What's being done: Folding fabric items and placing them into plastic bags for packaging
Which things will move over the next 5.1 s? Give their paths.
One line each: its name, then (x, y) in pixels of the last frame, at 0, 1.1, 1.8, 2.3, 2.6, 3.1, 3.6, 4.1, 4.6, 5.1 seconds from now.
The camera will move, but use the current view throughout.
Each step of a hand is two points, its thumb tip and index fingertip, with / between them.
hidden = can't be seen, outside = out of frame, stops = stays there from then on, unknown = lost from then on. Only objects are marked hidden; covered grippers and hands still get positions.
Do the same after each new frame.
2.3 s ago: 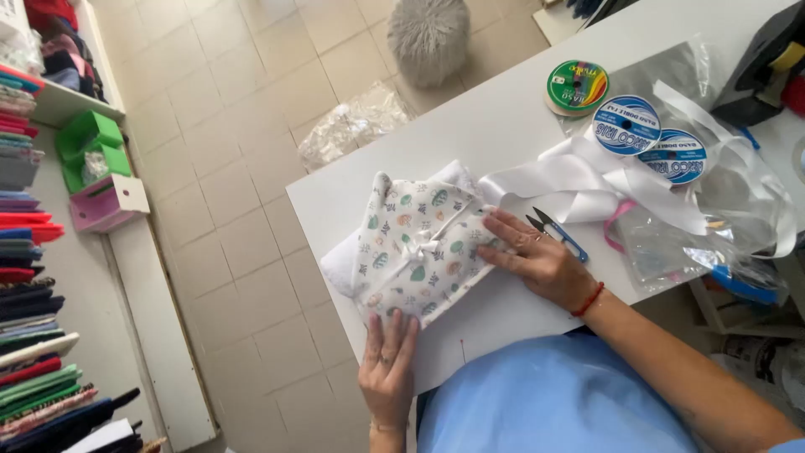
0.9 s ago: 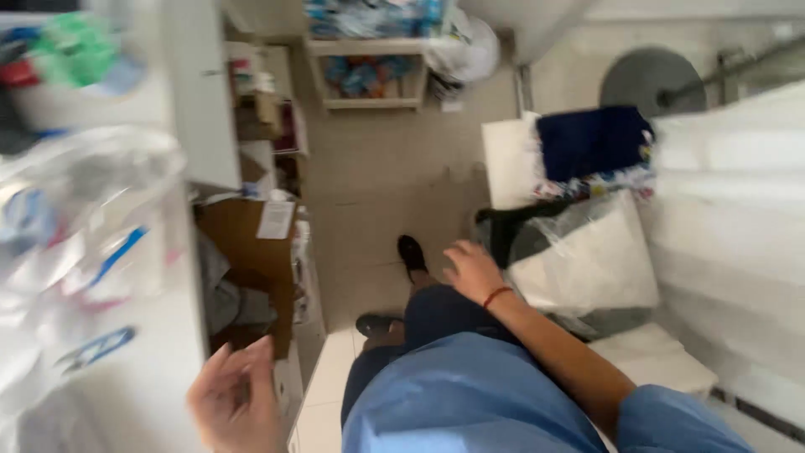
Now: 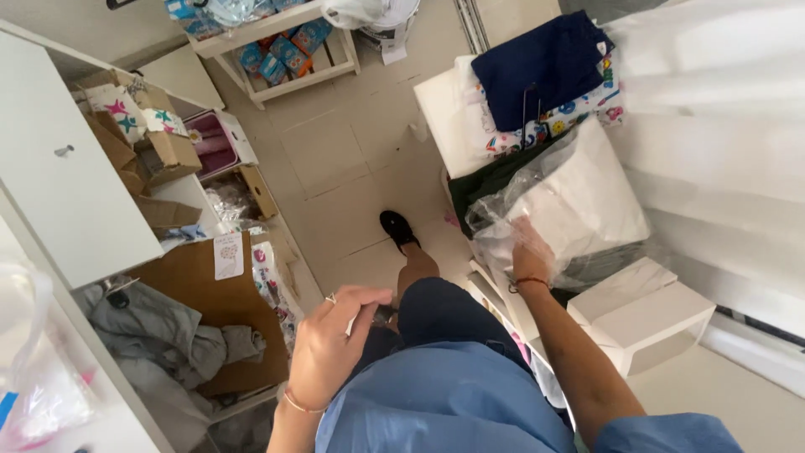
clear plastic bag: (535, 208) (561, 207) (435, 240) (317, 263) (278, 320) (332, 349) (315, 256) (222, 436) outside outside
left hand: (371, 303)/(384, 295) (385, 311)/(398, 298) (404, 269)/(398, 254) (362, 328)/(346, 330) (281, 310)/(182, 281) (250, 319)/(214, 247) (260, 347)/(261, 347) outside outside outside
right hand: (531, 247)/(520, 218) (594, 200)/(580, 203) (428, 216)/(430, 216) (312, 249)/(322, 259) (312, 327)/(321, 329) (360, 322)/(370, 350) (406, 106)/(411, 121) (194, 252)/(222, 257) outside outside

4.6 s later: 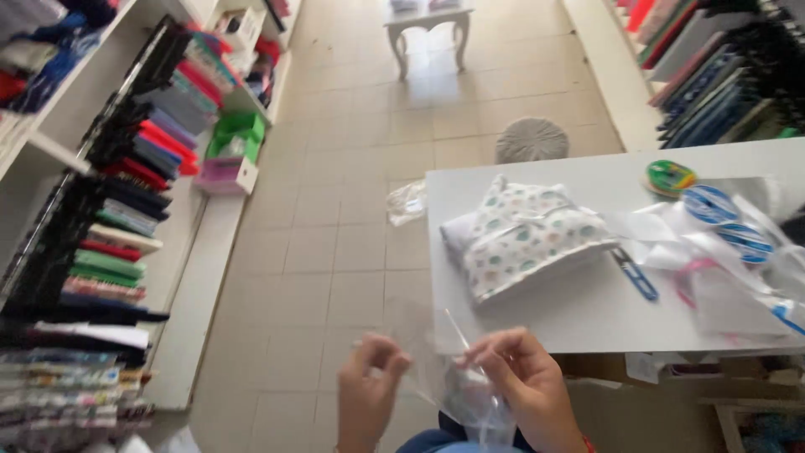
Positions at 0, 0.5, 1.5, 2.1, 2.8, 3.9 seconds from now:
clear plastic bag: (447, 365) (342, 348) (356, 347) (364, 352) (361, 327) (360, 356)
left hand: (408, 356)/(399, 361) (365, 380)/(375, 372) (361, 342)/(357, 352) (362, 339)/(359, 354) (323, 366)/(312, 342) (290, 437)/(315, 382)
right hand: (487, 356)/(484, 361) (342, 342)/(353, 338) (386, 349)/(390, 342) (389, 344)/(391, 349) (400, 285)/(398, 287) (372, 364)/(348, 361)

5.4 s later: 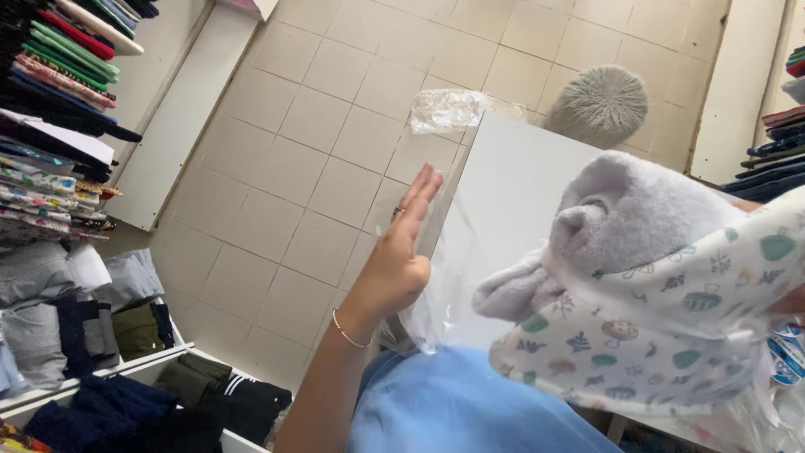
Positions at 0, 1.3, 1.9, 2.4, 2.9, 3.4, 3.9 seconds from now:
folded patterned baby garment and fleece blanket bundle: hidden (546, 269) (585, 282) (585, 282) (585, 282) (549, 311) (592, 265)
clear plastic bag: (447, 245) (521, 211) (537, 237) (558, 264) (559, 269) (525, 318) (560, 268)
left hand: (408, 271)/(440, 178) (588, 310)/(626, 301) (471, 276)/(463, 264) (455, 330)/(446, 335) (488, 352)/(470, 259) (468, 354)/(454, 298) (475, 358)/(470, 251)

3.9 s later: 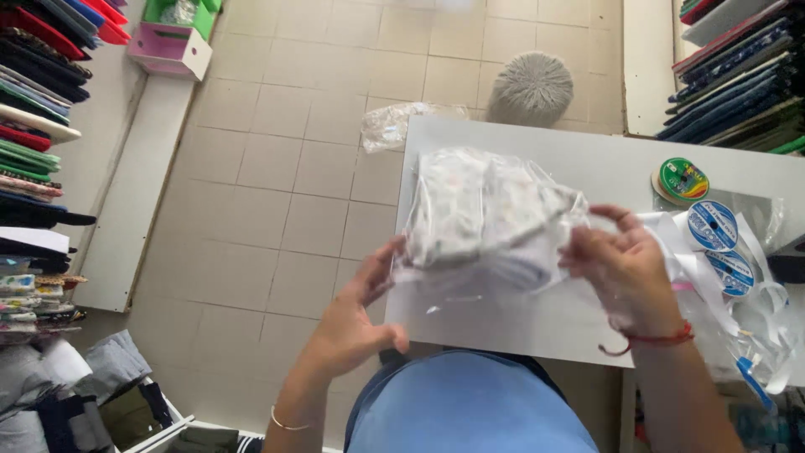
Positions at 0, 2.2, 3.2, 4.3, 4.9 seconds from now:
folded patterned baby garment and fleece blanket bundle: (488, 216) (477, 197) (495, 191) (498, 178) (575, 165)
clear plastic bag: (488, 233) (484, 226) (494, 221) (488, 212) (539, 196)
left hand: (417, 329)/(401, 237) (491, 259)/(464, 178) (419, 296)/(417, 284) (433, 243)/(431, 242) (405, 237)/(407, 238)
right hand: (576, 237)/(586, 213) (585, 281)/(592, 232) (576, 330)/(582, 332) (500, 234)/(539, 224) (543, 220)/(568, 223)

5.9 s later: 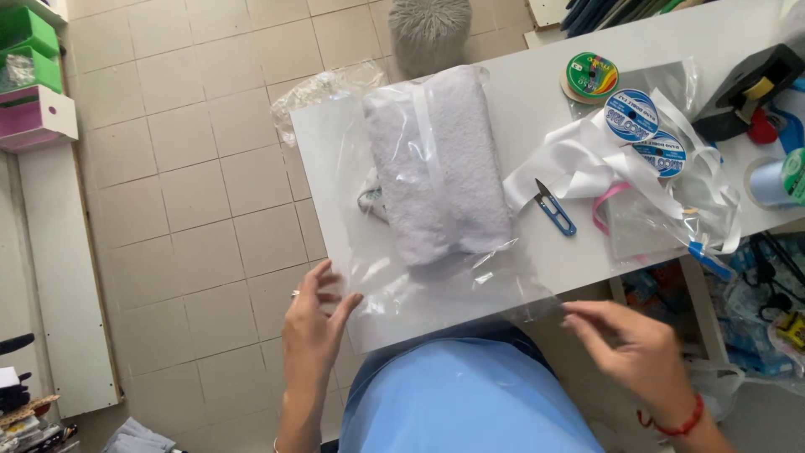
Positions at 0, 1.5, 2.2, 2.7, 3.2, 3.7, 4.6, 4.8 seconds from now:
clear plastic bag: (440, 208) (436, 187) (434, 194) (430, 198) (440, 198) (465, 178) (464, 165) (464, 163)
left hand: (362, 297)/(339, 267) (404, 293)/(411, 284) (344, 258)/(366, 272) (397, 256)/(383, 234) (453, 235)/(442, 237) (474, 224)/(466, 227) (479, 211)/(470, 215) (479, 209)/(469, 211)
right hand: (566, 326)/(560, 304) (534, 225)/(522, 233) (535, 214)/(525, 232) (520, 225)/(508, 240) (570, 207)/(572, 198) (773, 136)/(761, 135) (748, 121)/(727, 128) (712, 136)/(712, 137)

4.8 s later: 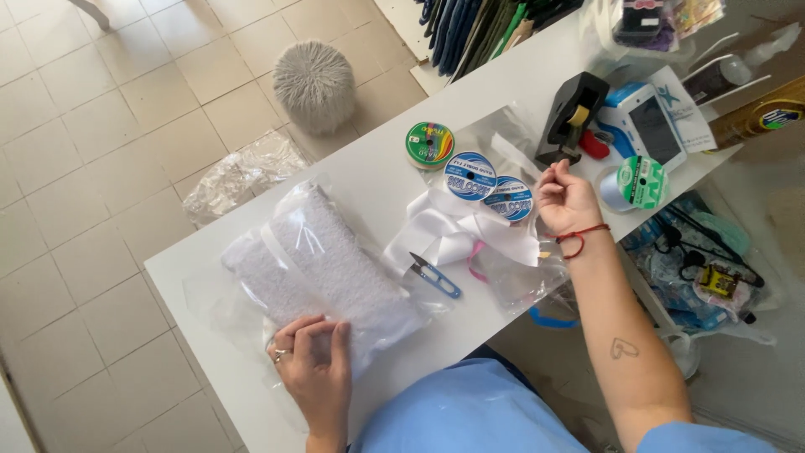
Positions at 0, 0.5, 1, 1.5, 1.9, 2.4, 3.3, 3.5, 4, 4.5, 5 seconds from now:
left hand: (342, 323)/(333, 330) (338, 317)/(328, 326) (337, 321)/(328, 326) (343, 317)/(331, 326) (341, 317)/(332, 325) (339, 332)/(321, 323) (333, 323)/(325, 320) (332, 322)/(326, 320) (319, 343)/(291, 326) (302, 350)/(295, 353) (295, 357)/(281, 351)
right hand: (559, 162)/(559, 163) (560, 162)/(560, 167) (522, 188)/(525, 198) (398, 324)/(401, 305) (390, 291)/(394, 269) (479, 162)/(492, 158) (573, 143)/(560, 155) (555, 155)/(555, 157) (442, 225)/(428, 234) (318, 354)/(295, 360) (327, 316)/(294, 279)

